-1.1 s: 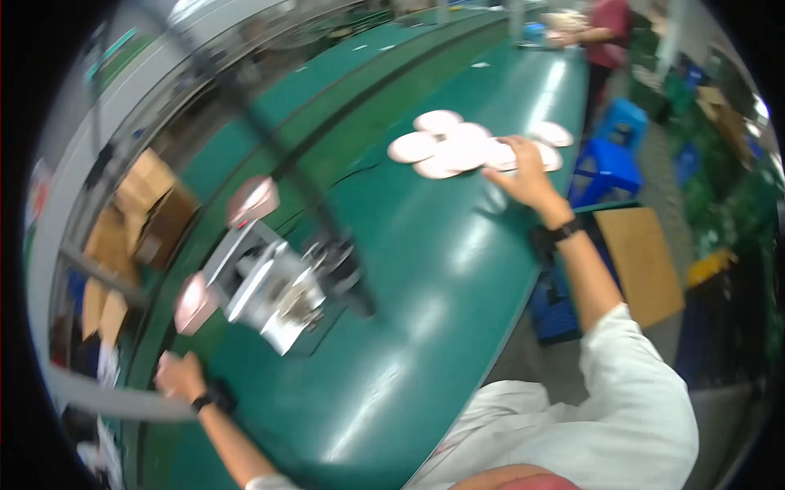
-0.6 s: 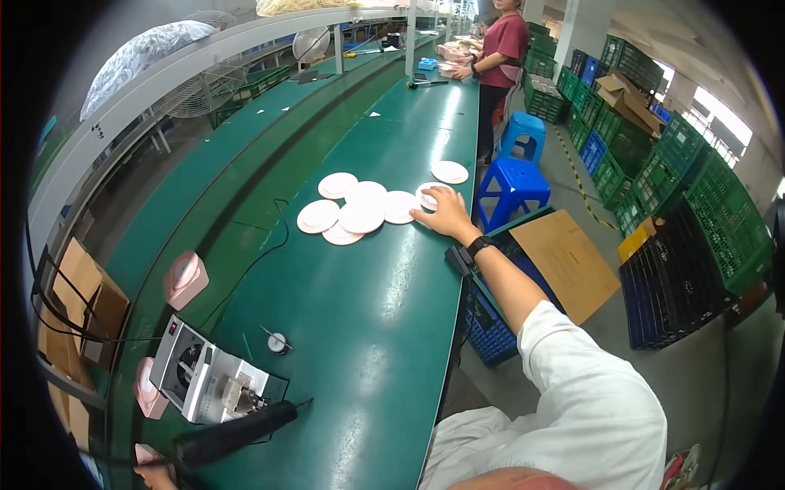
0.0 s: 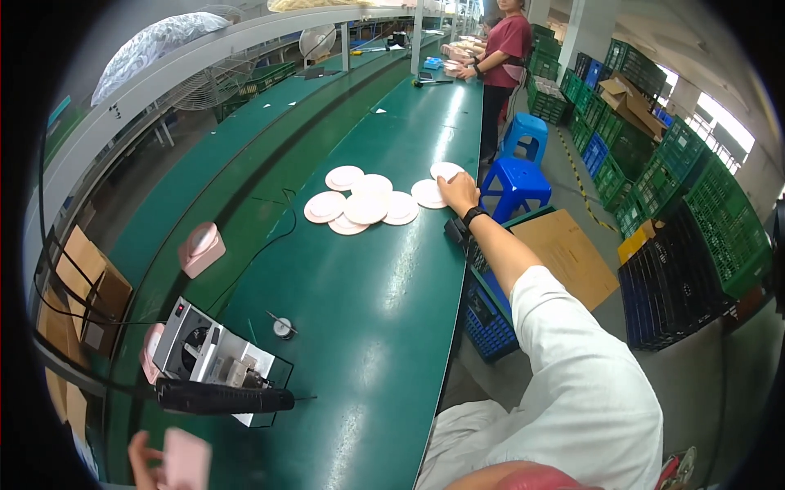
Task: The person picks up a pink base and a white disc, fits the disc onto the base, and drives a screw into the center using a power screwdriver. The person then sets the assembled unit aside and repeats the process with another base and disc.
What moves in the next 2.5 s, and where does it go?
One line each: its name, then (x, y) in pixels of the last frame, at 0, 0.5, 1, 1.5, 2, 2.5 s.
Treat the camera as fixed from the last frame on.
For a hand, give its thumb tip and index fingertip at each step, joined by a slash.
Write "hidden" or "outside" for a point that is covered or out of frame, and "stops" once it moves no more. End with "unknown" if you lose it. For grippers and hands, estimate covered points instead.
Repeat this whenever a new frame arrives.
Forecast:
pink plastic base: (185, 461) (393, 428) (387, 399) (372, 411) (375, 411) (365, 428)
white disc: (448, 173) (468, 175) (436, 235) (372, 398) (375, 410) (349, 452)
left hand: (185, 487)/(147, 437) (398, 465)/(390, 411) (395, 435)/(364, 390) (390, 436)/(353, 389) (391, 434)/(351, 387) (380, 449)/(327, 404)
right hand: (437, 181)/(455, 175) (460, 176)/(485, 182) (463, 234)/(462, 234) (409, 410)/(369, 390) (406, 424)/(369, 375) (397, 443)/(356, 402)

